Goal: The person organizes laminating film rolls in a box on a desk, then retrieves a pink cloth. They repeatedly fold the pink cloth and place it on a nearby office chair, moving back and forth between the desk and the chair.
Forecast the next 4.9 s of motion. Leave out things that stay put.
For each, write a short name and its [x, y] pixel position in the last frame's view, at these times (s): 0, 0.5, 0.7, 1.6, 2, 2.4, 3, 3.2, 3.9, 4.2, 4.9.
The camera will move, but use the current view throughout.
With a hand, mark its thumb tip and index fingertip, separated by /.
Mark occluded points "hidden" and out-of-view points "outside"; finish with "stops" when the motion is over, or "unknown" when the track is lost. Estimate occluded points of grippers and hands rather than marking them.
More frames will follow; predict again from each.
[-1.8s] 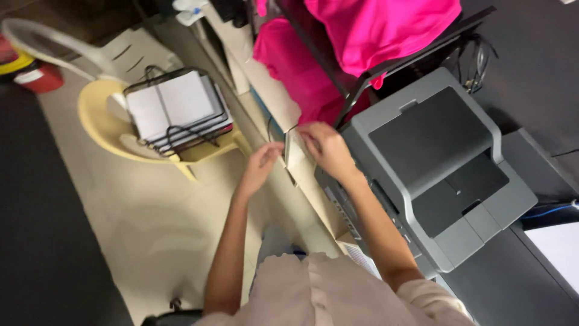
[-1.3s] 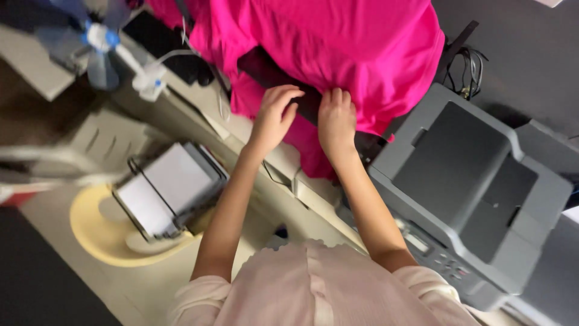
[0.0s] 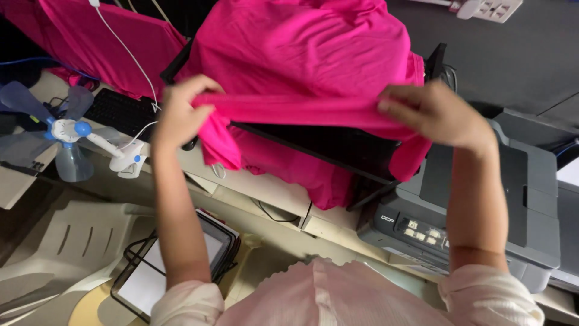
pink cloth: [303, 77] [298, 51] [302, 37] [308, 44] [301, 41] [297, 69] [185, 211] [202, 276] outside outside outside
left hand: [208, 106]/[217, 92] outside outside [253, 1]/outside [260, 68]/[263, 61] [184, 86]/[187, 69] [104, 292]/[101, 267] outside outside outside outside
right hand: [386, 111]/[379, 106] [382, 13]/outside outside [280, 10]/[289, 7] [283, 11]/outside [252, 26]/[258, 12] [181, 134]/[178, 136] [185, 201]/[182, 204] outside outside outside

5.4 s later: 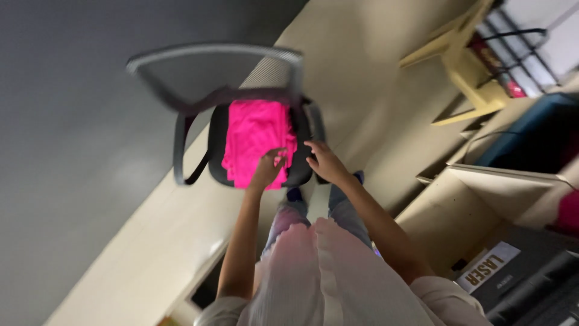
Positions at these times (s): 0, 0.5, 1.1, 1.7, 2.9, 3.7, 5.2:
pink cloth: [570, 208] [570, 208] [570, 208] outside outside [568, 165] [566, 159]
left hand: [285, 158]/[284, 150] [449, 119]/[453, 112] outside outside outside outside [570, 133]/[575, 130]
right hand: [307, 158]/[307, 142] [479, 134]/[489, 114] [563, 181]/[573, 180] [532, 198]/[534, 201] [566, 154]/[565, 160] [558, 192]/[562, 192] outside

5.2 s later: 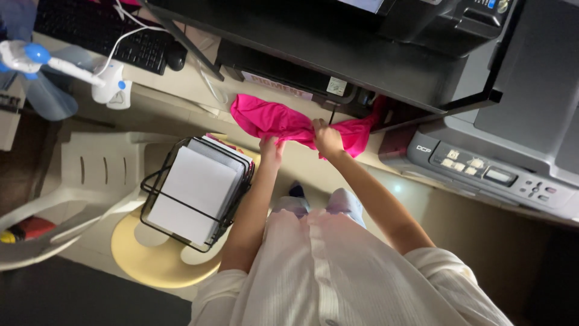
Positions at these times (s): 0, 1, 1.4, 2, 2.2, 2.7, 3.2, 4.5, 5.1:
pink cloth: [299, 125] [299, 266] outside outside outside outside outside outside hidden
left hand: [277, 135]/[271, 128] [280, 242]/[279, 223] [327, 323]/[324, 321] outside outside outside outside [319, 298]/[306, 293] [234, 207]/[227, 196]
right hand: [315, 135]/[315, 125] [307, 232]/[308, 226] [310, 252]/[310, 252] outside outside outside outside [327, 293]/[307, 295] [244, 204]/[227, 197]

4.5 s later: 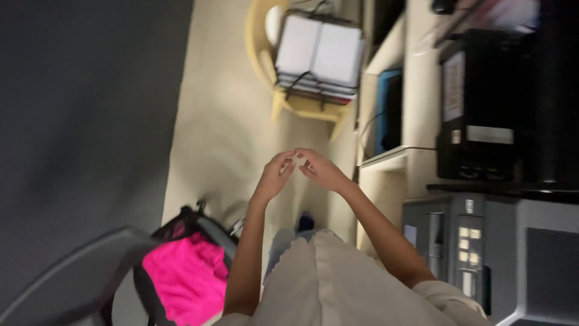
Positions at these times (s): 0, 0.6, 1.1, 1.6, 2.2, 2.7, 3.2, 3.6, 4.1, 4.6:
pink cloth: hidden outside outside outside outside outside outside outside outside [440, 75]
left hand: [294, 164]/[293, 152] [369, 64]/[373, 60] outside outside outside outside outside outside outside [453, 53]/[462, 54]
right hand: [302, 170]/[297, 151] [377, 71]/[378, 56] outside unknown

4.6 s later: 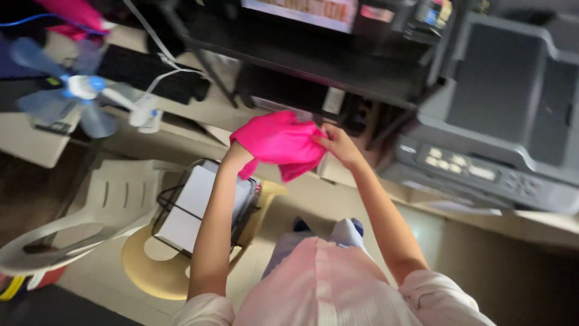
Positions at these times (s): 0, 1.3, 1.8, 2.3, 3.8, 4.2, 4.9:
pink cloth: [280, 143] [550, 252] outside outside [542, 158] [562, 175] [497, 236]
left hand: [268, 136]/[269, 124] outside outside outside outside outside outside/[572, 280]
right hand: [316, 140]/[323, 143] outside outside outside outside outside outside

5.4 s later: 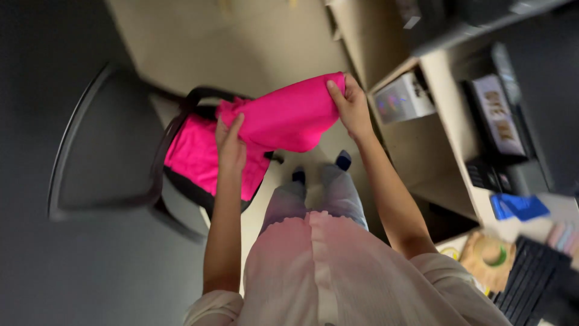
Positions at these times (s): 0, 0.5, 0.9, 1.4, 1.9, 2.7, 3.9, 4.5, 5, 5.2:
pink cloth: [285, 113] [237, 149] [232, 181] [216, 165] [214, 152] [214, 152] hidden hidden hidden hidden
left hand: [238, 116]/[235, 105] [192, 191]/[188, 184] [178, 208]/[171, 203] [173, 184]/[167, 179] [234, 147]/[233, 140] [423, 117]/[428, 113] [464, 273]/[464, 278] [405, 290]/[411, 295] [436, 309]/[442, 312] [453, 305]/[460, 308]
right hand: [330, 84]/[329, 87] [250, 138]/[242, 127] [220, 148]/[216, 144] [195, 150]/[177, 137] [246, 130]/[236, 110] [445, 129]/[461, 112] [448, 293]/[459, 317] [414, 298]/[401, 313] [441, 314]/[440, 317] [447, 309]/[448, 314]

